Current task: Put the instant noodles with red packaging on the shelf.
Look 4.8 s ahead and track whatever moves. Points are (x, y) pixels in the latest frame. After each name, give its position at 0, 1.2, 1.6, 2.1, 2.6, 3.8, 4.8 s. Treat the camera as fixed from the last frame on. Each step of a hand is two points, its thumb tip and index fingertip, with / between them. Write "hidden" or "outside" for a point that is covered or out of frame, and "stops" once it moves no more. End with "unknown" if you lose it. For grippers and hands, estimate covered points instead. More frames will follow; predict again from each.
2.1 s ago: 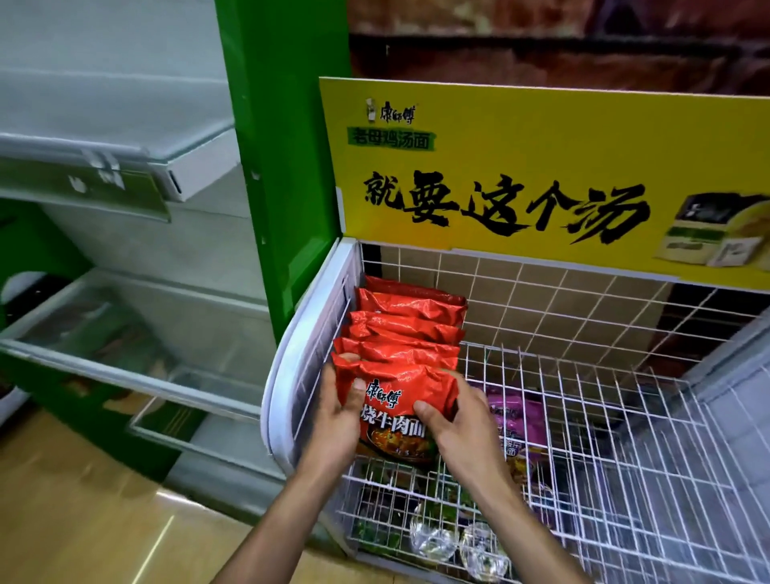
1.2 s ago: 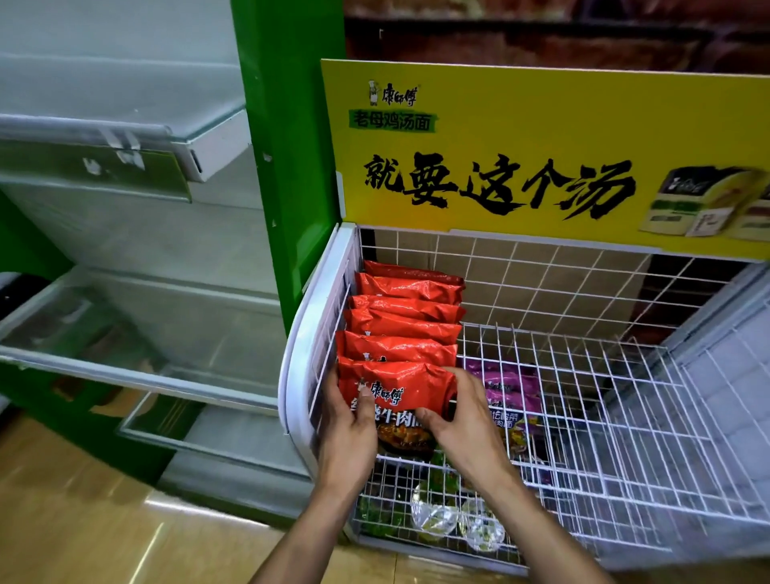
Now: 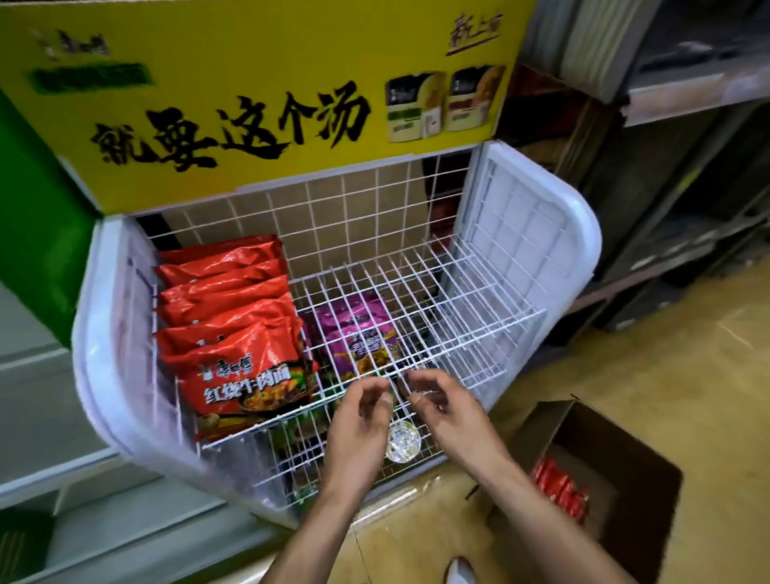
left hand: (388, 394)/(395, 384) (724, 513)/(731, 497) (720, 502)/(728, 489) (672, 491)/(671, 475) (635, 528)/(636, 512) (582, 504)/(582, 488) (583, 489)/(588, 479)
right hand: (411, 394)/(407, 373) (735, 514)/(726, 497) (732, 525)/(720, 509) (687, 512)/(680, 503) (646, 542)/(642, 533) (587, 520)/(590, 513) (567, 515)/(573, 522)

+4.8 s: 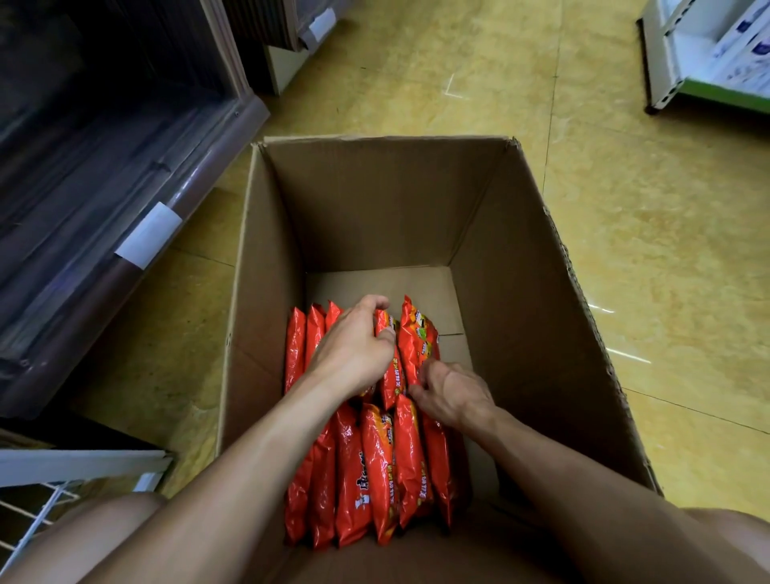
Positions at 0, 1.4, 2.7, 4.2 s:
red instant noodle packet: (417, 344) (432, 321) (480, 288) (473, 321)
red instant noodle packet: (390, 359) (390, 359) (408, 349) (415, 355)
left hand: (391, 320)/(389, 291) (396, 284)/(392, 285) (381, 398)/(397, 389) (440, 293)/(429, 297)
right hand: (405, 383)/(421, 382) (469, 274)/(456, 268) (509, 243)/(490, 241) (460, 278)/(442, 292)

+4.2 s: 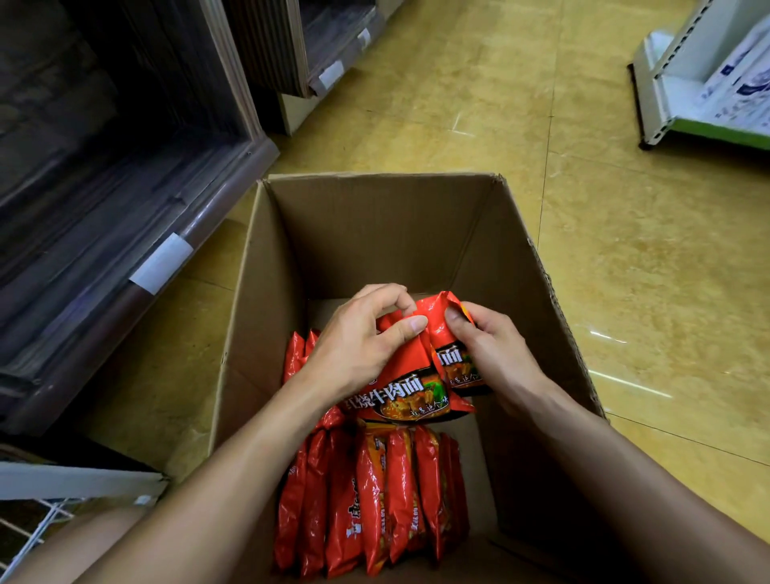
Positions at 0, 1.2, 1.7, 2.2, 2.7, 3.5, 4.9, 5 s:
red instant noodle packet: (451, 343) (435, 327) (441, 327) hidden hidden hidden hidden hidden
red instant noodle packet: (397, 376) (396, 375) (398, 373) (403, 367) (422, 320) (420, 307) (397, 357) (404, 375)
left hand: (425, 317)/(415, 321) (410, 300)/(403, 308) (411, 288)/(402, 300) (399, 275)/(396, 283) (389, 267)/(384, 240) (368, 256)/(388, 276) (362, 308)/(357, 322) (362, 323)/(350, 336)
right hand: (446, 303)/(429, 317) (400, 341)/(410, 310) (403, 329)/(420, 303) (433, 302)/(441, 305) (479, 281)/(474, 282) (464, 268)/(445, 279) (437, 307)/(426, 328) (443, 324)/(431, 346)

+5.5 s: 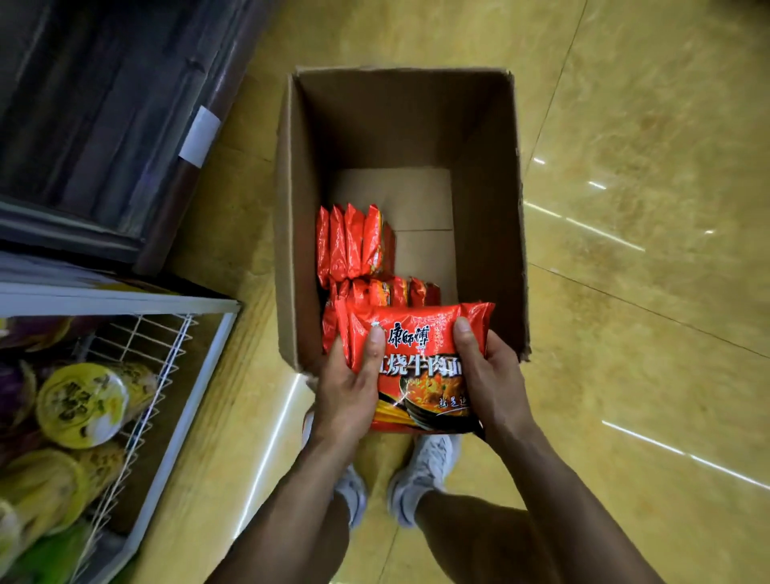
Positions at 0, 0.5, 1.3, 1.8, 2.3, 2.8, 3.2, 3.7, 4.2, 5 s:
red instant noodle packet: (416, 367) (378, 431) hidden hidden hidden hidden hidden hidden hidden hidden
left hand: (382, 320)/(375, 320) (249, 325)/(284, 315) unknown
right hand: (455, 319)/(441, 329) (505, 293)/(455, 316) unknown

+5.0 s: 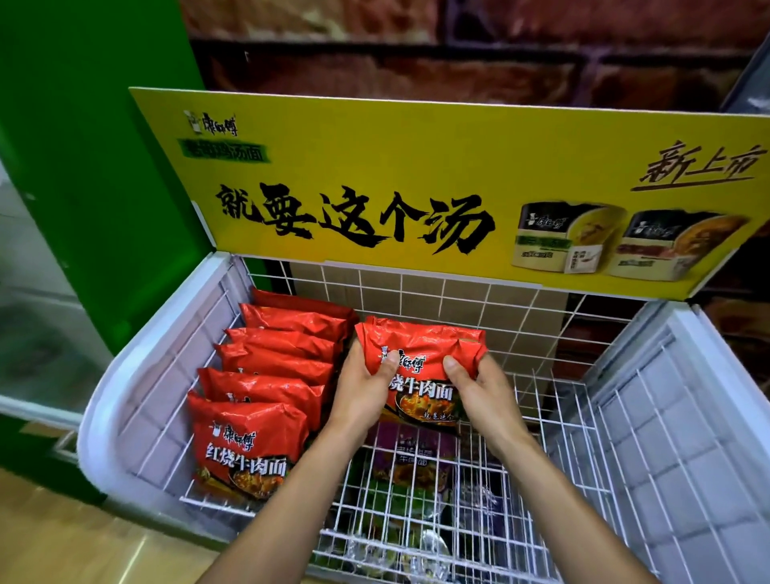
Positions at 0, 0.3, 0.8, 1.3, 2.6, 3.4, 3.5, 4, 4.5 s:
red instant noodle packet: (420, 377) (415, 368) (414, 370) (412, 372) (409, 362) stops
left hand: (396, 349)/(386, 330) (390, 341)/(379, 324) (389, 340)/(355, 323) (385, 359)/(352, 335) (409, 410)/(383, 374) (449, 500)/(436, 445) (465, 521)/(457, 468) outside outside
right hand: (444, 354)/(443, 347) (437, 347)/(434, 333) (436, 347)/(440, 340) (439, 354)/(443, 346) (468, 411)/(468, 393) (489, 521)/(490, 490) (504, 546)/(503, 515) outside outside

